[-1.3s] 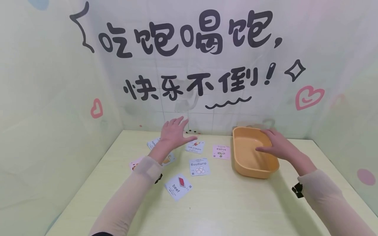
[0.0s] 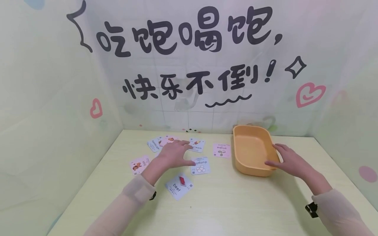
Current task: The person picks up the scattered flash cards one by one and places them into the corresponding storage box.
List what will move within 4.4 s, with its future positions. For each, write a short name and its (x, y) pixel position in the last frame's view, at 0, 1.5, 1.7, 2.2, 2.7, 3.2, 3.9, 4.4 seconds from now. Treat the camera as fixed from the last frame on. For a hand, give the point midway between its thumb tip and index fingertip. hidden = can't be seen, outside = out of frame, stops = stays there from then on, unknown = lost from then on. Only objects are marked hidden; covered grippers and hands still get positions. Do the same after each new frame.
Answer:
light blue dumpling flash card: (200, 166) (202, 166) (202, 166) (202, 165) (200, 164) (201, 163) (206, 160) (223, 151)
left hand: (189, 156) (195, 167) (194, 166) (195, 164) (193, 160) (191, 156) (196, 153) (211, 145)

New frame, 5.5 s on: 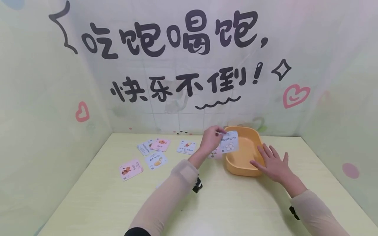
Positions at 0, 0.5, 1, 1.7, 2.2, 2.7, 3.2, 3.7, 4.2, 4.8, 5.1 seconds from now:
light blue dumpling flash card: (229, 142) (235, 148) (234, 156) (241, 163) stops
left hand: (219, 134) (226, 139) (225, 144) (228, 150) (222, 150) (212, 150) (198, 154) (185, 161) (178, 170) (169, 185) (168, 188)

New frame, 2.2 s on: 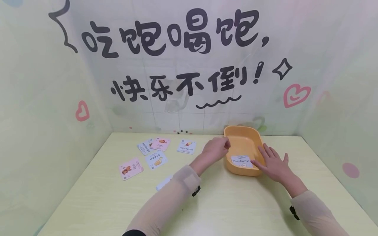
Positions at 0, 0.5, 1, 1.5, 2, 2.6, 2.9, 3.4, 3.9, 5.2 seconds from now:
light blue beef flash card: (166, 186) (166, 186) (166, 186) (166, 186) (166, 186) (166, 186) (170, 190) (172, 189) (173, 188) (172, 184)
left hand: (223, 149) (212, 150) (199, 154) (185, 160) (179, 170) (170, 185) (168, 187) (170, 186) (167, 187) (166, 177)

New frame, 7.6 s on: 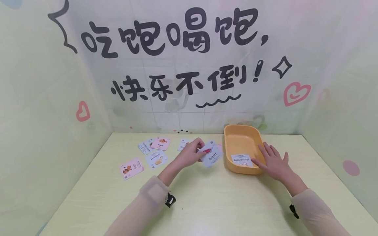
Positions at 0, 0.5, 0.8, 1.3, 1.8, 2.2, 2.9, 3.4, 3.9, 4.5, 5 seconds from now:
light blue beef flash card: (210, 154) (228, 148) (238, 146) (242, 156) (241, 160) stops
left hand: (200, 151) (219, 145) (227, 144) (234, 147) (233, 148) (229, 147) (216, 144) (195, 142) (176, 144) (159, 147) (152, 151)

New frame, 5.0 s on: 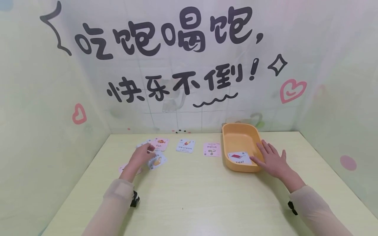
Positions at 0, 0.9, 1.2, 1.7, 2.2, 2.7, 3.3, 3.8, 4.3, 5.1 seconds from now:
light blue bread flash card: (157, 161) (157, 160) (157, 161) (157, 161) (161, 158) (168, 153) (181, 148) (193, 144) (209, 141) (231, 144)
left hand: (150, 152) (151, 159) (150, 157) (148, 154) (152, 150) (158, 147) (170, 143) (182, 139) (198, 137) (221, 139)

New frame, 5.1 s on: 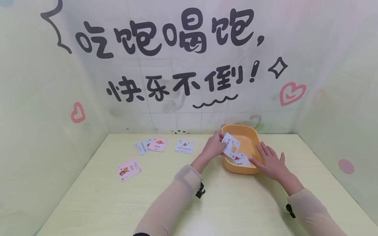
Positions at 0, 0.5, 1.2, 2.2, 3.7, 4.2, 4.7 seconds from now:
light blue bread flash card: (230, 146) (237, 156) (237, 161) stops
left hand: (220, 141) (227, 145) (218, 142) (178, 143) (117, 165) (118, 169) (117, 169)

